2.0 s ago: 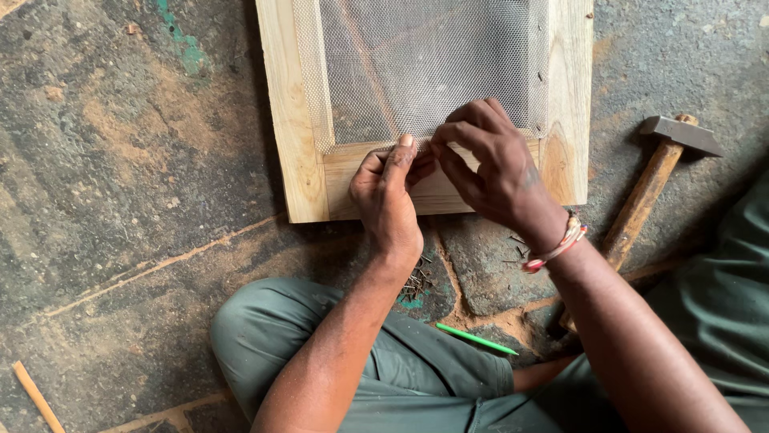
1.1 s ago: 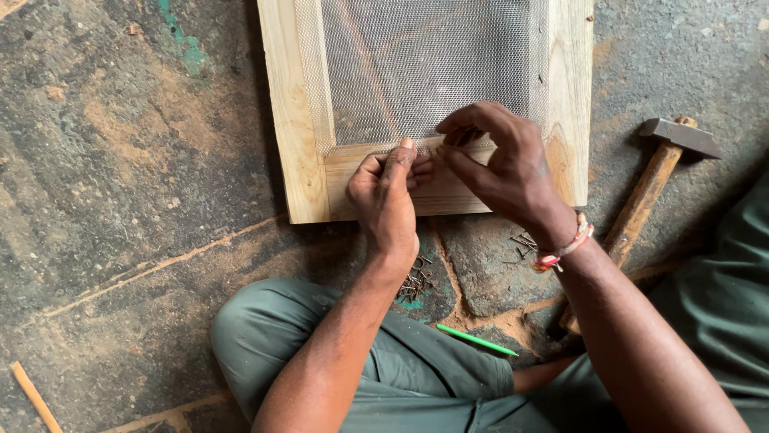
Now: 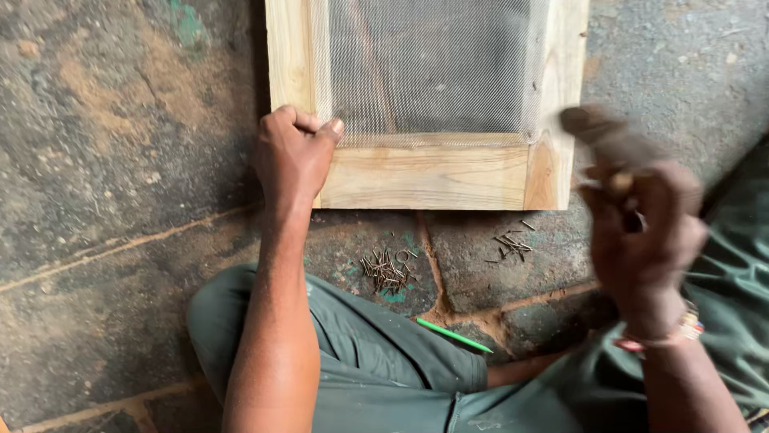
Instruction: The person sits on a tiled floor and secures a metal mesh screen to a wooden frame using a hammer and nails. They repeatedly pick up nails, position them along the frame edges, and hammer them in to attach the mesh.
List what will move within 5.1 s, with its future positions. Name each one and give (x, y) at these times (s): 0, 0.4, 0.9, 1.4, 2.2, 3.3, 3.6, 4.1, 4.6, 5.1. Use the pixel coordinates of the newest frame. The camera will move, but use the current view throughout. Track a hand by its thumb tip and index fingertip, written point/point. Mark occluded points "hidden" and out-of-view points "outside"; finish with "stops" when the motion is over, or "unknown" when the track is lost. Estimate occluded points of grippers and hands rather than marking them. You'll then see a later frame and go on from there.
hammer with wooden handle: (625, 180) (530, 177) (514, 177) (539, 197) (539, 181) (569, 185) (576, 183) (584, 184) (595, 187) (598, 187)
right hand: (600, 185)/(622, 166) (511, 177)/(498, 154) (494, 178)/(480, 151) (527, 188)/(503, 170) (523, 180)/(511, 157) (548, 176)/(545, 156) (560, 176)/(554, 154) (566, 179)/(563, 158) (585, 179)/(586, 164) (582, 181)/(580, 158)

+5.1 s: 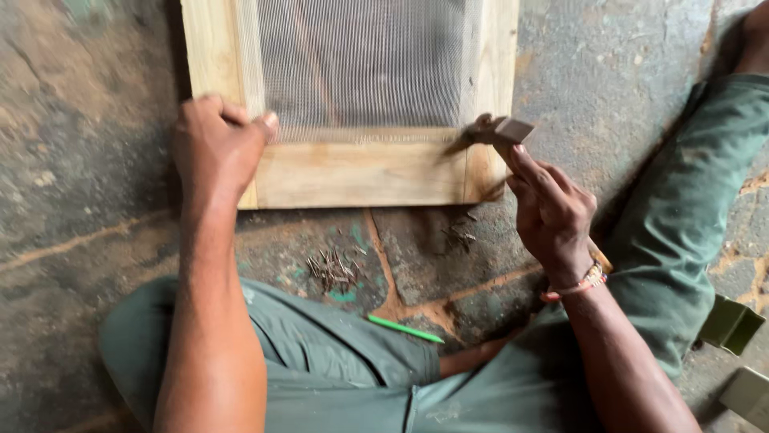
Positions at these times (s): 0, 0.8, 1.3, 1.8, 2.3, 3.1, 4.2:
hammer with wooden handle: (533, 178) (567, 159) (557, 175) stops
left hand: (275, 119)/(249, 130) (271, 116)/(244, 122) (312, 196)/(300, 199) (339, 192)/(321, 197) (344, 189)/(326, 198) stops
right hand: (519, 172)/(517, 150) (549, 154)/(580, 134) (397, 261)/(389, 250) (380, 273)/(372, 254) (390, 281)/(370, 258) (381, 278)/(373, 264) (376, 276)/(381, 265)

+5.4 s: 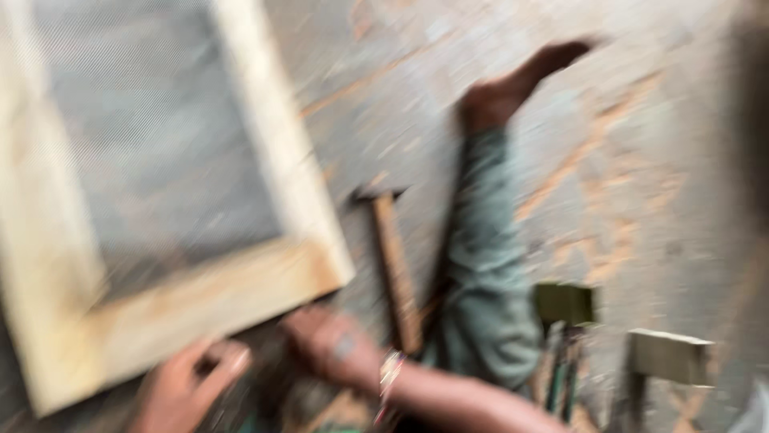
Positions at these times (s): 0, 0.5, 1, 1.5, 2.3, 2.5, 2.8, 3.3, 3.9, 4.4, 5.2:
hammer with wooden handle: (392, 259) (392, 259) (392, 259) (392, 259) (392, 259) (392, 259) (392, 259) (389, 245) (388, 247) (371, 247) (354, 258)
left hand: (238, 354)/(235, 346) (330, 297)/(328, 297) unknown
right hand: (299, 343)/(293, 331) (288, 296)/(298, 304) (291, 298)/(294, 293) (291, 306)/(288, 285) (340, 258)/(344, 244) (340, 258)/(344, 242) (359, 245)/(368, 235) (378, 266)/(397, 251) (378, 262)/(399, 247) (381, 275)/(385, 240) (374, 280)/(357, 253)

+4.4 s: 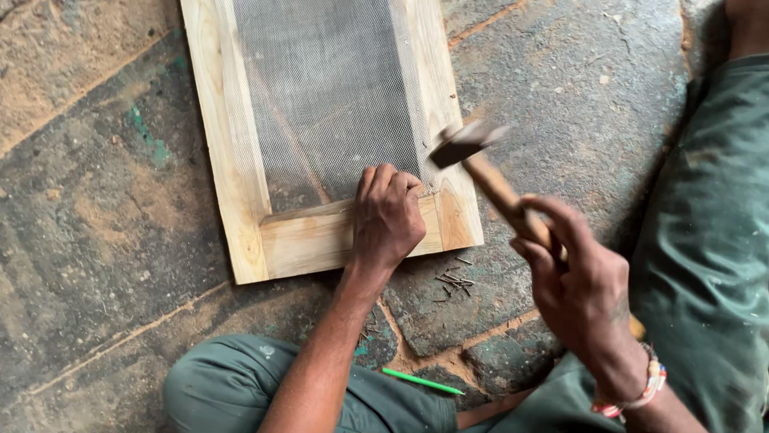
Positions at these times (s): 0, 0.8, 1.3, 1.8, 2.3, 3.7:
hammer with wooden handle: (514, 210) (494, 219) (493, 216) (495, 212) (503, 197) (489, 221)
left hand: (412, 187)/(411, 190) (419, 183)/(414, 189) (390, 189)/(376, 164) (392, 184)/(376, 158) (396, 185)/(380, 157) (397, 181)/(385, 152)
right hand: (519, 240)/(534, 201) (509, 244)/(495, 211) (508, 237)/(501, 210) (510, 233)/(499, 203) (517, 216)/(506, 184) (510, 235)/(494, 212)

